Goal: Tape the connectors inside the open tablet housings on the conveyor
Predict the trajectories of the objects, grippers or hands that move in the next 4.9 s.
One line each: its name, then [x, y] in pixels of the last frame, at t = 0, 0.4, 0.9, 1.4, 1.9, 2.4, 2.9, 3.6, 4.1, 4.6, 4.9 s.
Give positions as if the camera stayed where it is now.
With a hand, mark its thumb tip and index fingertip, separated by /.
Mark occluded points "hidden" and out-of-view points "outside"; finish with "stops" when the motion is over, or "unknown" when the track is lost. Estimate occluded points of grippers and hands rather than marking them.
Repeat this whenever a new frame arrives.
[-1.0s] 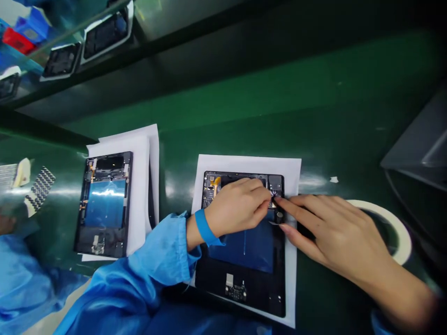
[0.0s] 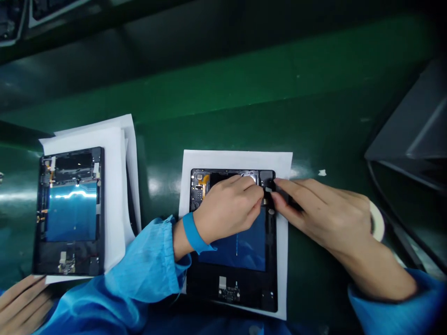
small piece of white tape: [269, 190] [266, 212] [267, 218] [268, 190] stops
right hand: [277, 193]/[274, 183] [273, 211]/[268, 196] [272, 213]/[267, 198] [278, 193]/[273, 180] [277, 194]/[274, 181] [278, 194]/[278, 183] [276, 194]/[275, 181] [276, 193]/[276, 183] [278, 193]/[273, 181] [275, 195]/[270, 189] [274, 195]/[268, 193]

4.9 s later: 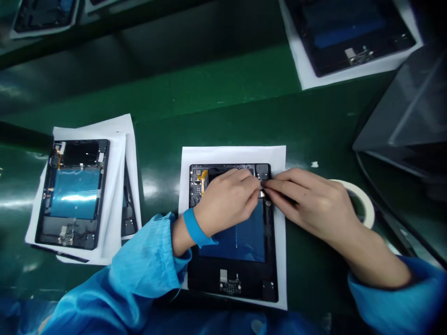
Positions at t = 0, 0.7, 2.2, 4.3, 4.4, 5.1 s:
small piece of white tape: hidden hidden hidden outside outside [201, 177]
left hand: [259, 188]/[253, 196] [255, 187]/[252, 194] [255, 188]/[251, 196] [263, 206]/[261, 199] [235, 234]/[237, 223] [214, 213]/[203, 178]
right hand: [270, 188]/[264, 187] [268, 192]/[264, 187] [268, 189]/[267, 189] outside outside [210, 173]/[207, 167]

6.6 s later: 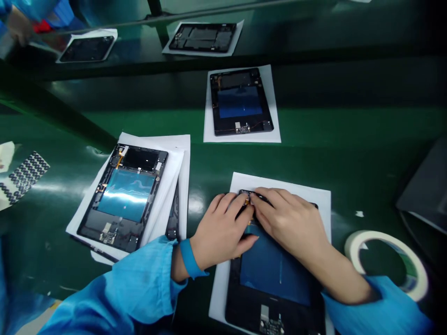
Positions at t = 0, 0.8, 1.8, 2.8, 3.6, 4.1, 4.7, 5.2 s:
open black tablet housing on white sheet: [241, 101] [234, 95] [273, 244] [271, 253] [270, 260] stops
small piece of white tape: hidden hidden outside hidden [346, 238] [327, 237] [333, 240] [337, 237]
left hand: [257, 234]/[252, 206] [222, 132]/[219, 125] outside/[277, 332] [313, 318]/[299, 299] [321, 243]/[311, 225] [315, 231]/[302, 229] [315, 224]/[298, 227] [309, 220]/[299, 221]
right hand: [259, 202]/[252, 196] [282, 245]/[266, 232] outside unknown

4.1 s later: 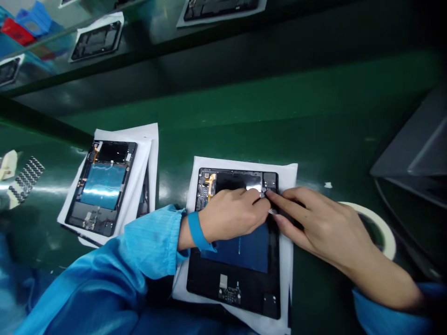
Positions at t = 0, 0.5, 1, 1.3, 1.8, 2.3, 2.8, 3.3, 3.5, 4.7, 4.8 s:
small piece of white tape: [271, 213] [275, 215] [275, 212] [277, 208] [276, 208] [273, 208] [279, 186] [274, 180] [274, 181] [268, 184] [268, 185]
left hand: [268, 209]/[261, 208] [267, 201]/[257, 206] [263, 199]/[259, 201] [262, 195]/[260, 200] [262, 194]/[261, 199] [264, 195]/[260, 199] [263, 194]/[261, 200] [262, 196]/[263, 201] [262, 196]/[263, 202] [261, 199]/[258, 207] [260, 199]/[257, 207]
right hand: [278, 211]/[271, 195] [280, 212]/[273, 194] [282, 214]/[273, 197] [284, 212]/[272, 198] [278, 214]/[271, 199] [276, 212]/[272, 200] [280, 197]/[281, 188] [277, 196]/[280, 184] [276, 196]/[279, 185] [275, 196]/[275, 192] [275, 195]/[275, 193]

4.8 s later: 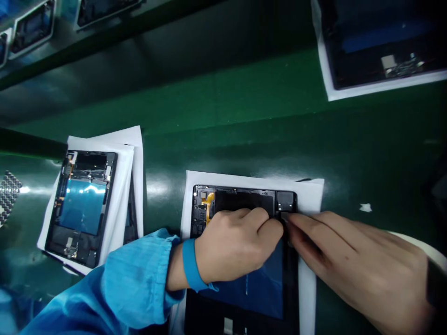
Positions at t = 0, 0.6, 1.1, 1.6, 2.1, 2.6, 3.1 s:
left hand: [272, 229]/[267, 235] [273, 232]/[266, 234] [273, 233]/[264, 235] [275, 232]/[267, 235] [280, 231]/[268, 236] [282, 233]/[270, 237] [281, 227]/[271, 231]
right hand: [291, 221]/[290, 219] [300, 233]/[286, 223] [293, 234]/[283, 222] [292, 232]/[286, 222] [292, 233]/[286, 221] [294, 233]/[288, 221] [294, 229]/[287, 217]

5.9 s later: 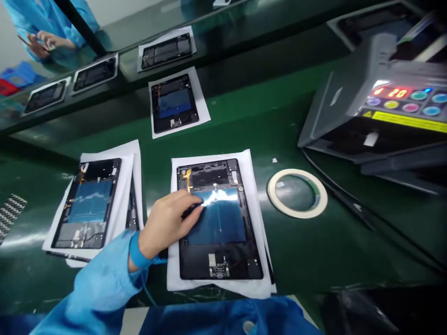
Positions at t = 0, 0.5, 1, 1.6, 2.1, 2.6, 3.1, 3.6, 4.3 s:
open black tablet housing on white sheet: [174, 103] [174, 103] [174, 103] [174, 103] [174, 103] [174, 103] [131, 108] [130, 109] [179, 189]
small piece of white tape: hidden hidden [226, 184] [180, 175] [180, 177] [181, 177] [185, 171] [185, 171] hidden
left hand: [199, 207]/[200, 206] [192, 208]/[196, 210] [193, 210]/[192, 206] [191, 204]/[191, 190] [192, 201]/[192, 189] [78, 196]/[85, 178] [131, 139]/[133, 127] [128, 140]/[129, 138] [176, 270]/[183, 250]

